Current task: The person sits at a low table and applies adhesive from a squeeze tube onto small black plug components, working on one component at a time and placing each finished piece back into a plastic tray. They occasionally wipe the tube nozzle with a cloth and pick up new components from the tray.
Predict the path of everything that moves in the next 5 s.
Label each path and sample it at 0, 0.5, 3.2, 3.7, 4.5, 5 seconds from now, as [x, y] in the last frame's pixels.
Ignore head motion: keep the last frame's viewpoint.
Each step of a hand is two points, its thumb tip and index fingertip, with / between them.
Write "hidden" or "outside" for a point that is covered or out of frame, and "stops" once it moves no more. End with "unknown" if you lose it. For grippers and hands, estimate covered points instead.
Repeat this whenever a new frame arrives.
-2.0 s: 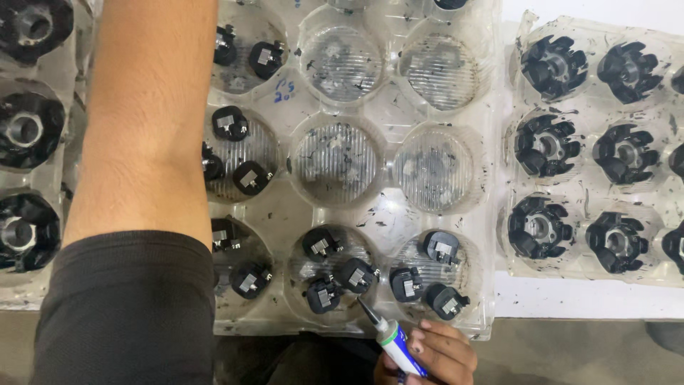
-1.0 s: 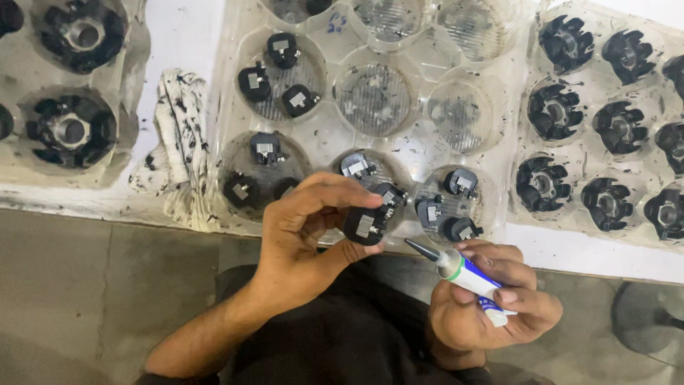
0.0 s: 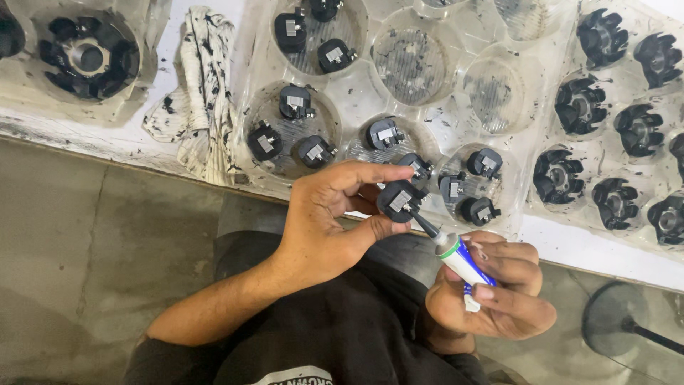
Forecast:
white and blue adhesive tube: [462, 263] [460, 257] [462, 215] [483, 215] [488, 253] [475, 260]
small black plug component: hidden hidden hidden hidden [417, 177] [416, 194]
right hand: [451, 262]/[496, 285] [457, 257]/[501, 280] [459, 214]/[487, 207] [483, 206]/[501, 209] [482, 260]/[524, 279] [469, 253]/[514, 284]

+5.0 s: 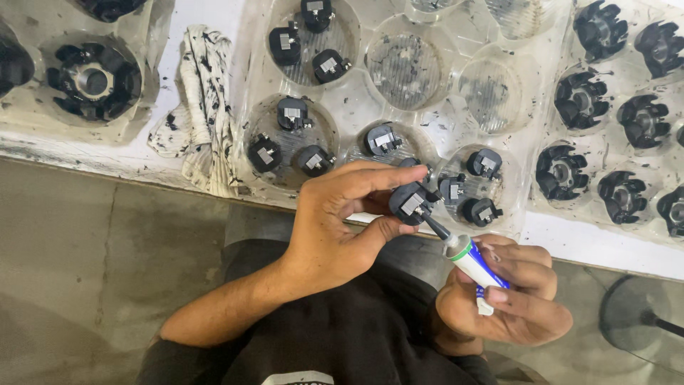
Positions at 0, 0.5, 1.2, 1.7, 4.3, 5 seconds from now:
white and blue adhesive tube: [471, 265] [465, 262] [489, 266] [480, 252] [516, 228] [491, 285]
small black plug component: [409, 203] [404, 197] [424, 220] [420, 215] hidden hidden
small black plug component: hidden hidden hidden hidden outside [405, 224]
left hand: [405, 222]/[417, 170] [401, 221]/[412, 165] [417, 242]/[428, 192] [409, 234]/[421, 194] outside [408, 236]/[409, 200]
right hand: [465, 258]/[511, 288] [461, 261]/[508, 286] [487, 259]/[527, 287] [468, 253]/[517, 274] [512, 237]/[550, 244] [481, 294]/[523, 302]

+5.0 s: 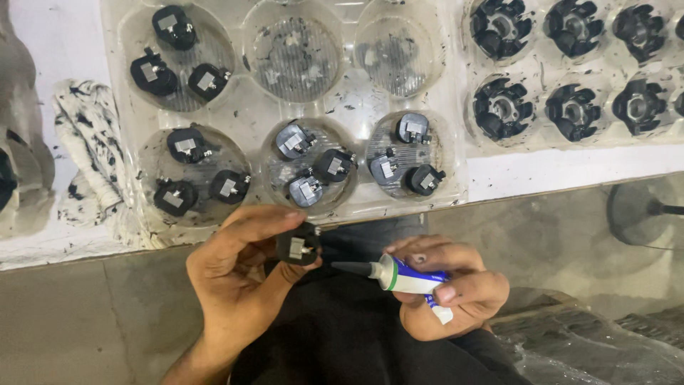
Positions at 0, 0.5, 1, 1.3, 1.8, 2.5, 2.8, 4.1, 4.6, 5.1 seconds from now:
white and blue adhesive tube: [408, 279] [390, 289] [365, 287] [357, 294] [351, 298] [357, 289] [359, 282] [394, 183] [389, 181] [446, 221]
small black plug component: [298, 244] [299, 246] [282, 252] [277, 252] [287, 252] [297, 266] [295, 260] hidden hidden hidden
left hand: [308, 254]/[291, 217] [303, 263]/[291, 217] [289, 272]/[274, 222] [285, 274]/[266, 224] [295, 276]/[287, 223] [290, 291]/[304, 237] [286, 285]/[304, 235] unknown
right hand: [399, 293]/[444, 287] [383, 299]/[430, 304] [351, 283]/[392, 301] [345, 297]/[390, 306] [338, 291]/[385, 310] [339, 291]/[394, 299] [345, 282]/[392, 291] [383, 186]/[401, 196] [377, 187]/[395, 195] [436, 221]/[479, 233]

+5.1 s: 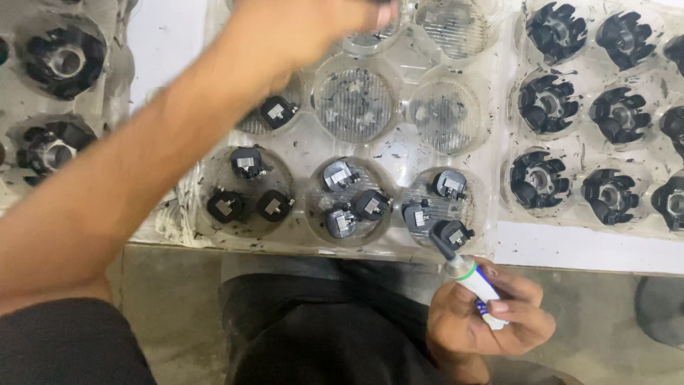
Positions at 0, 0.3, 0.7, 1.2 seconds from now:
white and blue adhesive tube: [477, 284] [438, 307] [401, 340] [395, 340]
small black plug component: hidden [350, 249] [321, 283] [317, 284]
left hand: [372, 19]/outside [352, 274]/[349, 230] [318, 287]/[315, 253] [313, 296]/[313, 257]
right hand: [467, 284]/[507, 303] [431, 308]/[477, 323] [394, 343]/[433, 364] [386, 334]/[428, 364]

